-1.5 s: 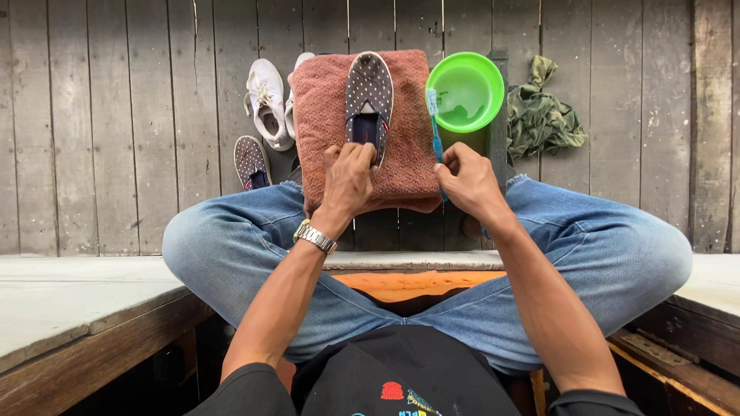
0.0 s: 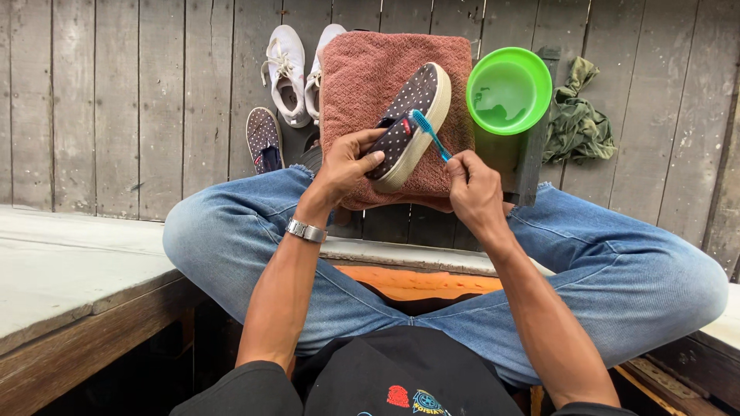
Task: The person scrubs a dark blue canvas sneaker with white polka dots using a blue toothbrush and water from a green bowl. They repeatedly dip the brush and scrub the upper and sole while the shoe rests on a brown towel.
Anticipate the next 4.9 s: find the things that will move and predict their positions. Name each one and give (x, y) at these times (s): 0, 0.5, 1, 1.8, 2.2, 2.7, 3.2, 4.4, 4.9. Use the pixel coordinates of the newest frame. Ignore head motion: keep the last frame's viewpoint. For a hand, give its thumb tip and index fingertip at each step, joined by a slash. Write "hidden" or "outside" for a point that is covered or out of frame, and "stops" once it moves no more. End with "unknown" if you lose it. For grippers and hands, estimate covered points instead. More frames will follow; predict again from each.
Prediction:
blue toothbrush: (438, 143) (411, 163) (414, 160) (426, 147) (411, 168) (454, 132) (447, 158) (445, 157) (473, 139)
left hand: (384, 156)/(392, 130) (373, 169)/(388, 131) (369, 170)/(388, 130) (370, 172)/(390, 132) (366, 173)/(389, 133) (351, 173)/(387, 143) (371, 182)/(397, 156) (418, 107)/(414, 115) (386, 113)/(407, 121)
right hand: (452, 159)/(446, 170) (434, 175)/(432, 180) (438, 170)/(431, 175) (444, 163)/(441, 168) (432, 183)/(426, 187) (468, 148)/(463, 159) (471, 176)/(462, 178) (461, 177)/(452, 180) (483, 158)/(477, 170)

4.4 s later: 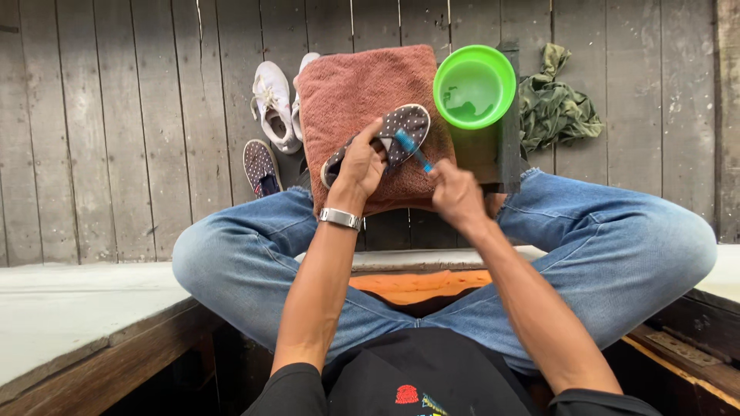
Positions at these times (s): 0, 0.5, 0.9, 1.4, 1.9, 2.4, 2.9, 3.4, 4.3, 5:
dark blue polka-dot sneaker: (382, 143) (382, 146) (377, 154) (384, 161) (377, 153) (376, 154) (373, 153) (373, 151) (377, 153) (372, 121)
blue toothbrush: (421, 157) (442, 136) (403, 169) (398, 171) (397, 166) (405, 157) (411, 155) (427, 139) (422, 158) (450, 121)
left hand: (386, 114)/(385, 122) (358, 124)/(379, 129) (352, 137)/(380, 138) (346, 150)/(386, 158) (324, 145)/(382, 146) (317, 139)/(378, 138) (329, 130)/(379, 129) (327, 133)/(376, 125) (334, 131)/(383, 121) (301, 101)/(375, 90)
right hand: (440, 173)/(433, 177) (455, 151)/(453, 164) (422, 184)/(420, 188) (411, 182)/(417, 189) (413, 179)/(417, 185) (426, 169)/(420, 174) (433, 170)/(425, 174) (443, 156)/(442, 161) (437, 172)/(445, 177) (469, 136)/(470, 145)

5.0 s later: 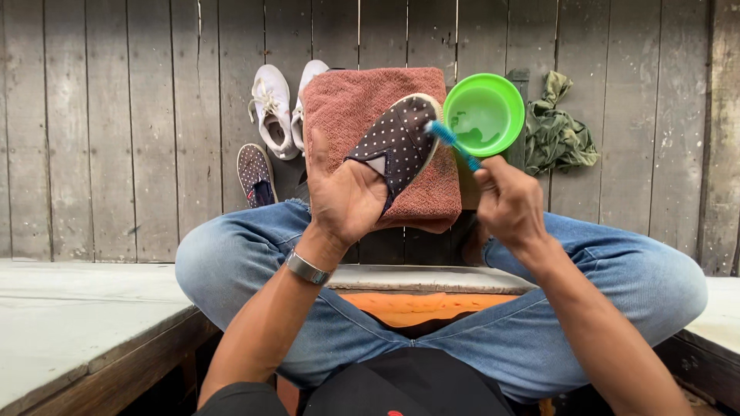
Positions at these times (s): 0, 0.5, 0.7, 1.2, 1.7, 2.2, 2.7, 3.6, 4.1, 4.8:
dark blue polka-dot sneaker: (386, 153) (391, 159) (383, 154) (377, 157) (381, 157) (383, 160) (377, 155) (375, 159) (376, 158) (365, 150)
blue toothbrush: (461, 151) (443, 160) (442, 146) (442, 151) (450, 144) (455, 138) (447, 148) (442, 149) (436, 155) (432, 161)
left hand: (312, 127)/(392, 121) (307, 138)/(403, 130) (299, 135)/(396, 129) (293, 134)/(386, 131) (308, 143)/(398, 143) (306, 140)/(382, 151) (305, 127)/(366, 157) (291, 152)/(376, 137) (289, 152)/(374, 137) (275, 152)/(363, 132)
right hand: (480, 169)/(481, 177) (460, 175)/(459, 186) (465, 159)/(464, 171) (461, 169)/(457, 178) (465, 164)/(463, 170) (473, 157)/(469, 171) (461, 167)/(462, 178) (457, 168)/(456, 173) (456, 174)/(454, 182) (449, 176)/(447, 180)

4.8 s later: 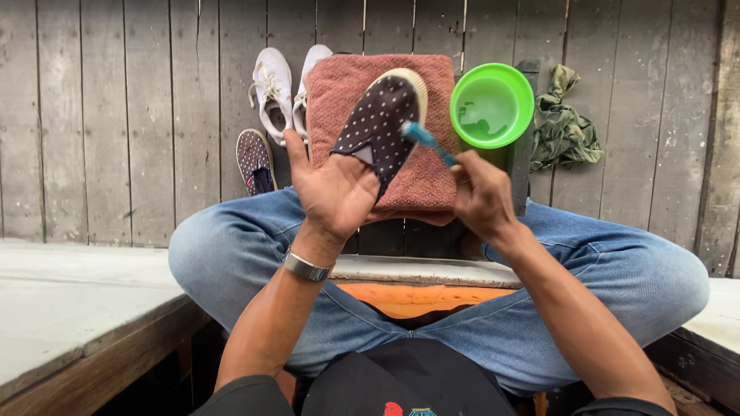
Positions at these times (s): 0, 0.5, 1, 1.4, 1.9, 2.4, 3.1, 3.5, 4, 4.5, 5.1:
dark blue polka-dot sneaker: (375, 135) (369, 159) (382, 151) (372, 151) (397, 182) (389, 180) (389, 178) (390, 176) (388, 179) (390, 179) (394, 180)
blue toothbrush: (439, 150) (466, 136) (459, 146) (447, 155) (428, 164) (408, 188) (418, 168) (423, 159) (416, 170) (415, 172) (427, 165)
left hand: (281, 134)/(373, 116) (418, 156)/(407, 169) (405, 180)/(390, 176) (389, 186)/(378, 165) (390, 209)/(386, 187) (386, 199)/(385, 156) (385, 198)/(385, 147) (385, 198)/(385, 147) (388, 202)/(388, 151) (384, 204)/(387, 150) (434, 113)/(406, 137)
right hand: (456, 166)/(454, 171) (482, 158)/(479, 172) (477, 164)/(479, 177) (464, 169)/(469, 178) (446, 177)/(450, 182) (426, 196)/(429, 199) (437, 180)/(433, 185) (445, 172)/(439, 178) (438, 185)/(435, 187) (434, 185)/(437, 192) (446, 178)/(450, 188)

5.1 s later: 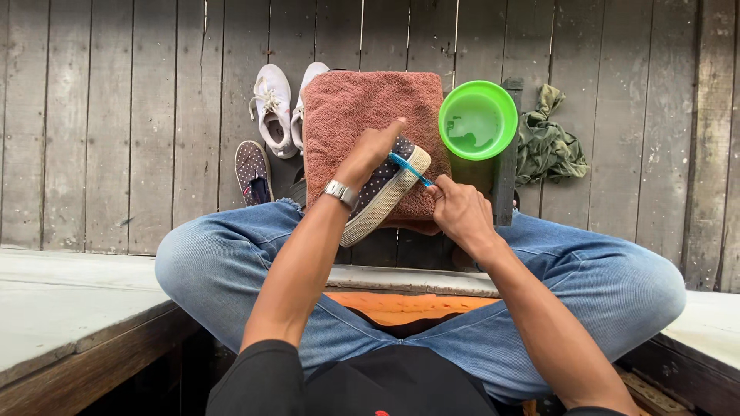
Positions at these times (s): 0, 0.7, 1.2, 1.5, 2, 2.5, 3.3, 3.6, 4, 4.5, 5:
dark blue polka-dot sneaker: (385, 188) (367, 163) (366, 136) (370, 138) (382, 140) (388, 147) (391, 148) (384, 141) (380, 151) stops
blue toothbrush: (416, 173) (423, 168) (413, 160) (398, 172) (421, 157) (434, 149) (428, 158) (430, 159) (428, 167) (431, 165) (434, 162)
left hand: (422, 124)/(398, 148) (339, 146)/(349, 139) (353, 143)/(359, 135) (355, 149)/(363, 142) (349, 156)/(369, 149) (337, 153)/(359, 187) (338, 162)/(390, 158) (346, 162)/(384, 155) (356, 162)/(373, 154) (361, 162)/(365, 154) (363, 160)/(368, 153)
right hand: (434, 186)/(438, 195) (439, 186)/(445, 194) (427, 178)/(425, 182) (410, 188)/(410, 191) (436, 175)/(435, 181) (450, 164)/(449, 177) (445, 177)/(444, 178) (445, 176)/(445, 181) (443, 180)/(445, 189) (443, 181)/(446, 189) (450, 178)/(455, 187)

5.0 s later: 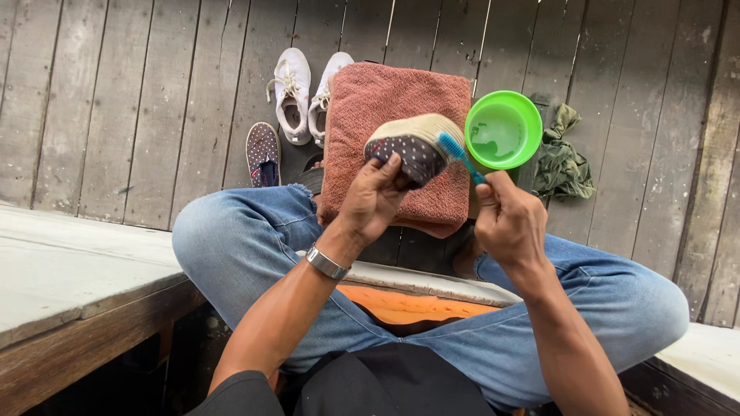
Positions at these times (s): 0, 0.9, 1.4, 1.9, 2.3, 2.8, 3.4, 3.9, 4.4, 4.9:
dark blue polka-dot sneaker: (413, 146) (381, 136) (373, 143) (374, 149) (397, 139) (386, 153) (414, 138) (410, 131) stops
blue toothbrush: (468, 165) (474, 156) (446, 167) (447, 168) (490, 144) (420, 193) (471, 155) (422, 183) (419, 184) (429, 181)
left hand: (396, 154)/(401, 148) (327, 129)/(338, 136) (341, 133)/(348, 141) (403, 169)/(392, 184) (374, 125)/(378, 139) (371, 138)/(372, 149) (407, 171)/(408, 165) (387, 159)/(373, 156) (356, 128)/(350, 155) (392, 161)/(392, 160)
right hand: (484, 183)/(486, 192) (483, 177)/(479, 186) (452, 187)/(449, 193) (456, 187)/(453, 194) (498, 172)/(491, 182) (430, 204)/(432, 210) (479, 174)/(471, 183) (432, 193)/(433, 200) (431, 198)/(432, 202) (441, 193)/(441, 199)

